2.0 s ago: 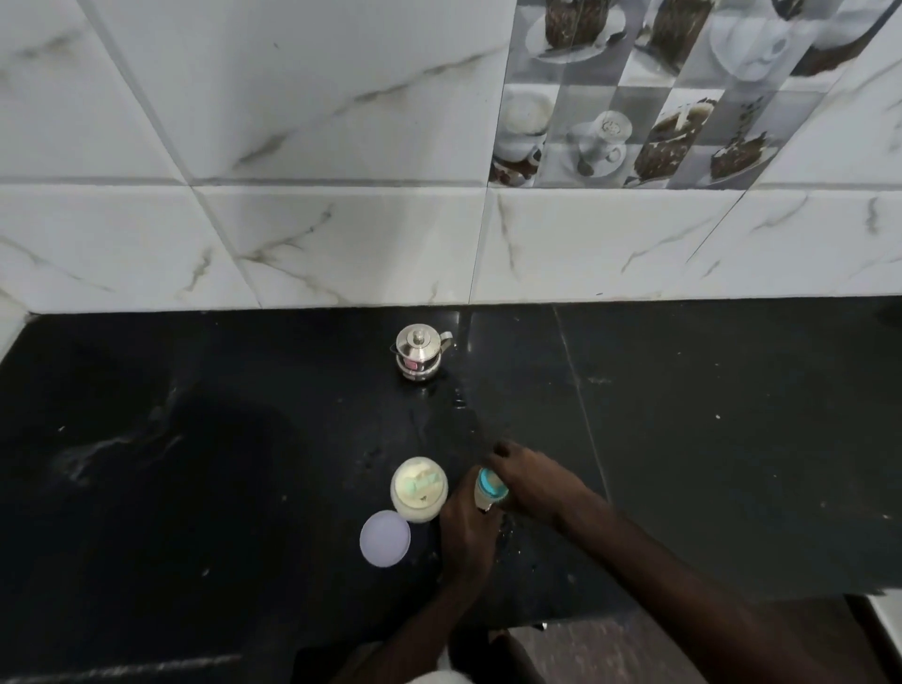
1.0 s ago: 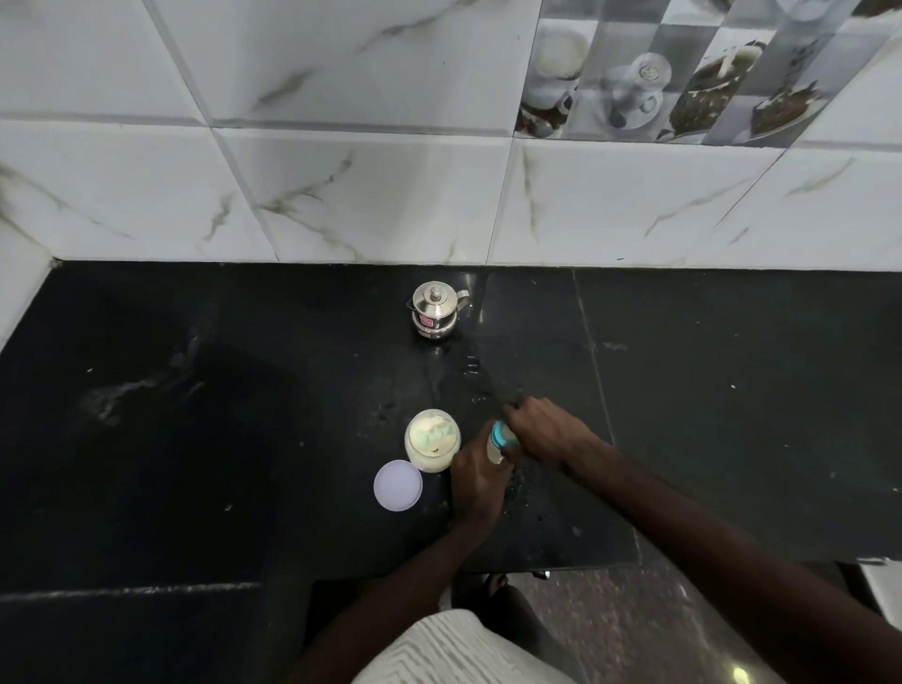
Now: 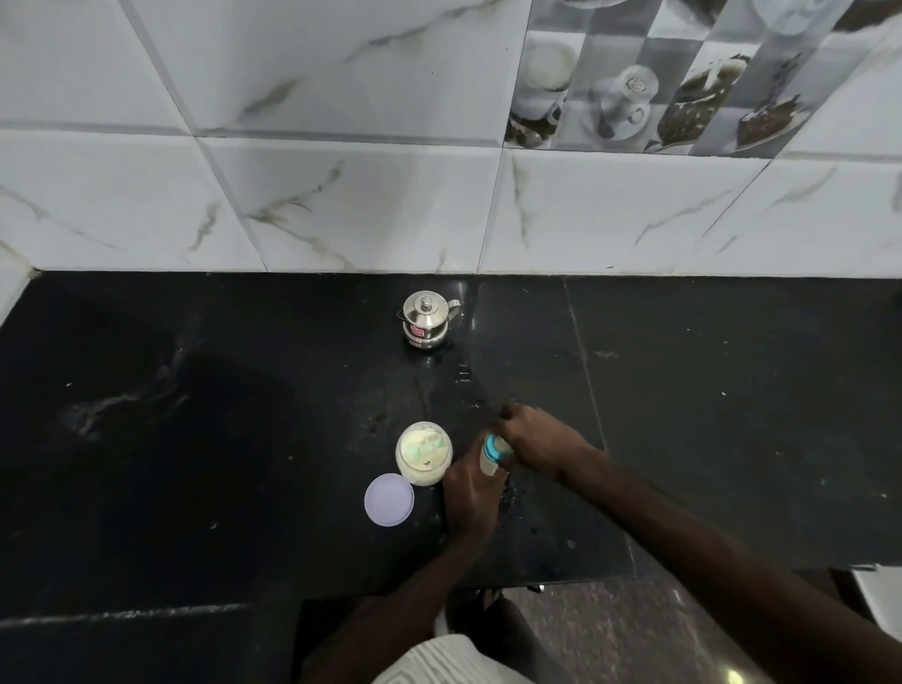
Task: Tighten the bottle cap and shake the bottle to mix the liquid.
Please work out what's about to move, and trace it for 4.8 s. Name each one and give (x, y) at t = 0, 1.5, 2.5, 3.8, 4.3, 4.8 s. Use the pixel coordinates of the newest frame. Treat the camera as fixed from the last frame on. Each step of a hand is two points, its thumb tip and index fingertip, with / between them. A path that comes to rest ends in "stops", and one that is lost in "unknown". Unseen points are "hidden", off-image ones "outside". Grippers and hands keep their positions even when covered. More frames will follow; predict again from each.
baby bottle with teal collar and clear cap: (493, 454) (498, 444) (498, 439) (508, 426) (524, 414) (521, 402)
left hand: (502, 461)/(496, 441) (501, 461)/(496, 432) (506, 453)/(499, 428) (520, 435)/(504, 405) (523, 428)/(525, 392) (529, 417)/(498, 375)
right hand: (508, 452)/(497, 433) (507, 453)/(493, 421) (497, 435)/(520, 430) (505, 438)/(506, 379) (507, 435)/(531, 359) (506, 419)/(528, 353)

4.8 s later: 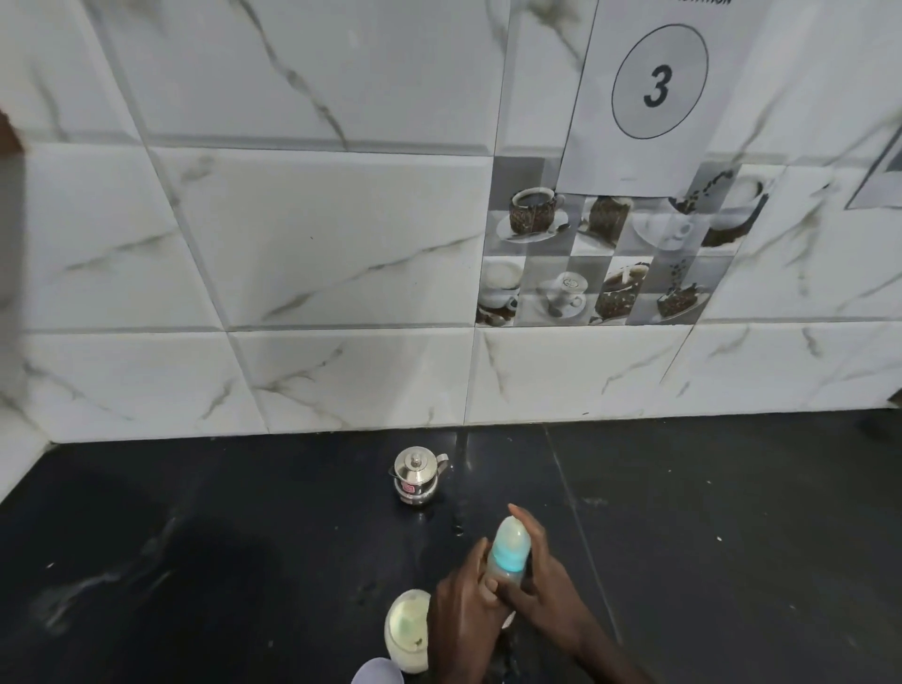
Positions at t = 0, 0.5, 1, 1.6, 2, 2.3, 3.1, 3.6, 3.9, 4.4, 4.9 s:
baby bottle with teal collar and clear cap: (507, 563) (507, 558) (502, 562) (518, 552) (502, 578) (509, 571) (516, 554) (515, 555) (503, 559) (500, 565) (500, 585)
left hand: (518, 578)/(485, 532) (410, 546)/(404, 501) (409, 547)/(409, 502) (391, 515)/(387, 484) (386, 503)/(382, 478) (388, 494)/(378, 473) (383, 485)/(367, 457) (385, 486)/(369, 459) (386, 490)/(371, 462) (381, 485)/(366, 458) (381, 497)/(365, 469)
right hand: (494, 582)/(508, 510) (494, 562)/(526, 494) (482, 570)/(509, 498) (494, 567)/(532, 501) (482, 584)/(512, 510) (490, 575)/(520, 509) (495, 565)/(532, 502) (495, 562)/(530, 500) (484, 563)/(520, 496) (480, 566)/(515, 498) (485, 585)/(518, 514)

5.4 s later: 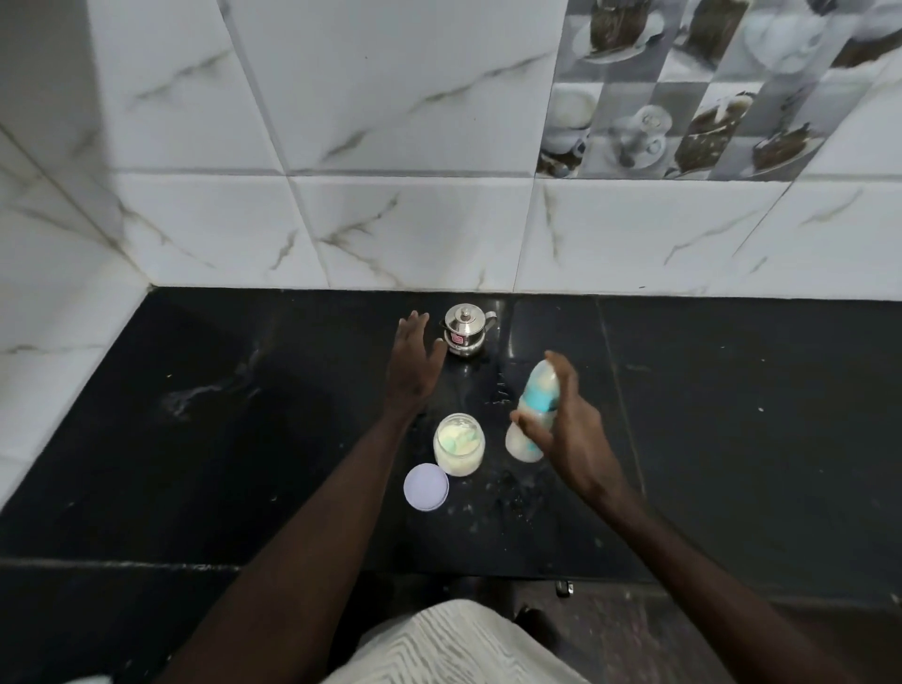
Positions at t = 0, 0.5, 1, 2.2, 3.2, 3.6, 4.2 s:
baby bottle with teal collar and clear cap: (533, 412) (532, 406) (560, 378) (551, 387) (543, 386) (537, 397) (515, 405)
left hand: (435, 342)/(422, 317) (440, 352)/(426, 326) (438, 349)/(423, 325) (431, 354)/(419, 330) (429, 358)/(416, 336) (433, 358)/(419, 334) (433, 367)/(416, 342)
right hand: (517, 406)/(556, 350) (516, 402)/(554, 346) (541, 382)/(589, 330) (533, 386)/(574, 337) (525, 394)/(576, 330) (517, 407)/(542, 372) (497, 418)/(517, 388)

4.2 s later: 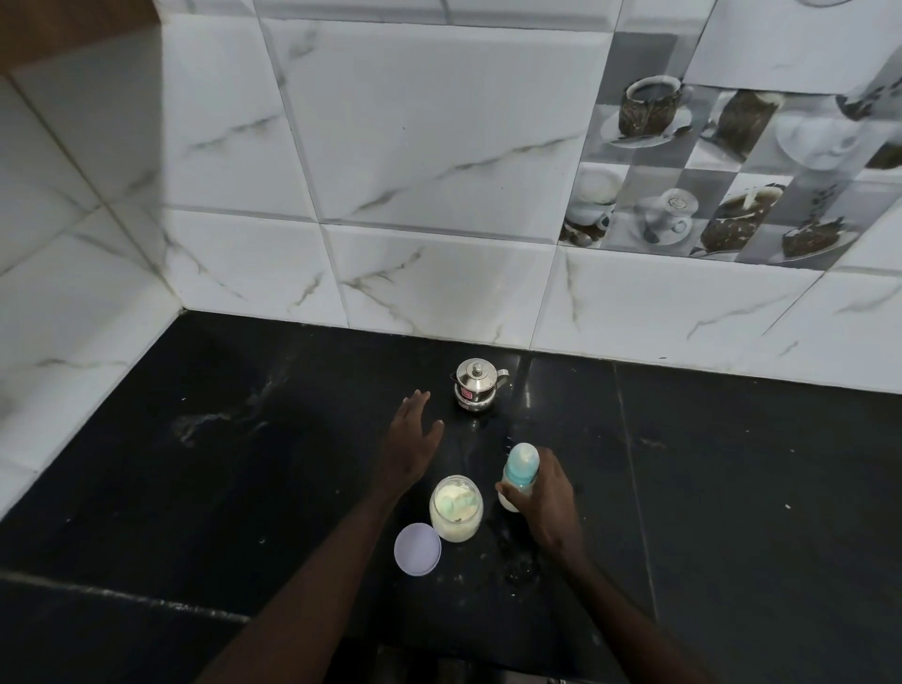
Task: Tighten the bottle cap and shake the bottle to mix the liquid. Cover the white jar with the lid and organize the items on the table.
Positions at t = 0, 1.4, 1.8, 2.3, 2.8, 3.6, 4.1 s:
baby bottle with teal collar and clear cap: (517, 477) (508, 459) (495, 417) (493, 406) stops
round lavender lid: (417, 549) (417, 549) (417, 549) (430, 546) (412, 516) (461, 483) (464, 484)
left hand: (438, 424)/(425, 395) (424, 561)/(417, 487) (425, 579)/(413, 493) (438, 580)/(418, 502) (417, 526)/(393, 479) (476, 519)/(449, 478) (482, 544)/(441, 466)
right hand: (498, 487)/(522, 457) (498, 472)/(514, 447) (483, 429)/(502, 407) (480, 425)/(504, 391) (523, 465)/(554, 427) (453, 501)/(461, 461) (462, 515)/(459, 453)

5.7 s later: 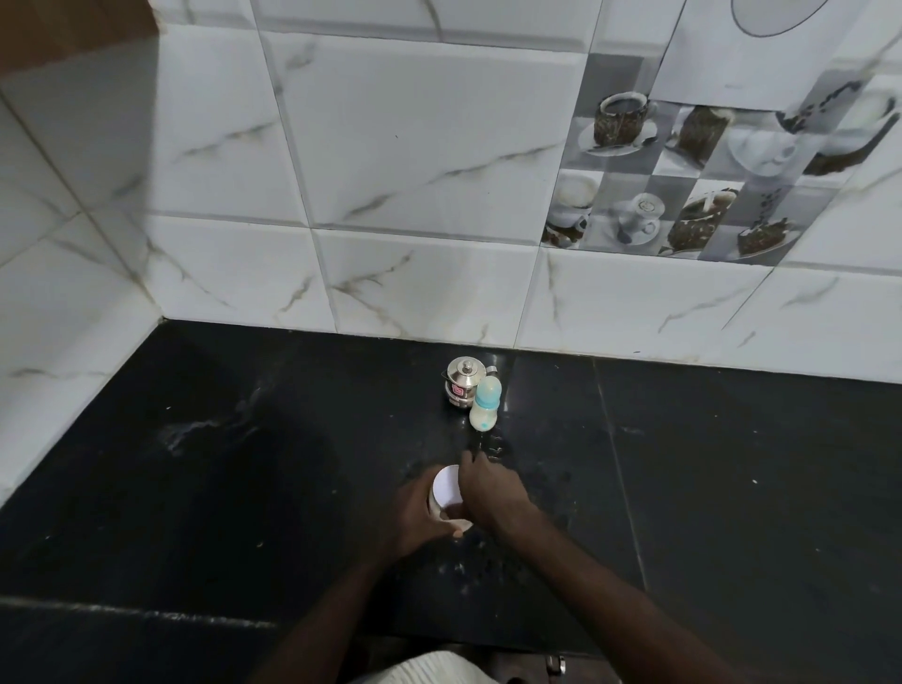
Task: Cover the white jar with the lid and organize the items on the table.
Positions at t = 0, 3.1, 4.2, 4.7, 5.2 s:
white jar of powder: hidden (445, 504) (448, 421) (444, 412) (445, 413)
round lavender lid: (450, 488) (448, 488) (450, 405) (446, 395) (445, 396)
right hand: (454, 508)/(466, 465) (446, 502)/(469, 474) (501, 513)/(513, 494) stops

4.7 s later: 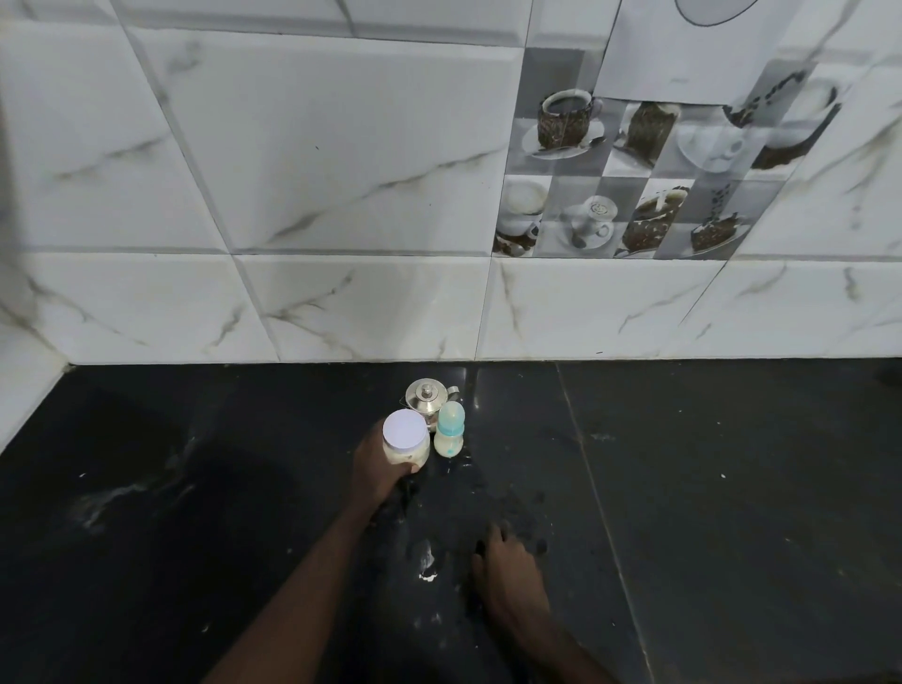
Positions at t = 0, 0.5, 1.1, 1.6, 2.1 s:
right hand: (480, 555)/(486, 537) (476, 548)/(482, 530) (464, 448)/(454, 396) (452, 435)/(452, 408) (453, 434)/(453, 407)

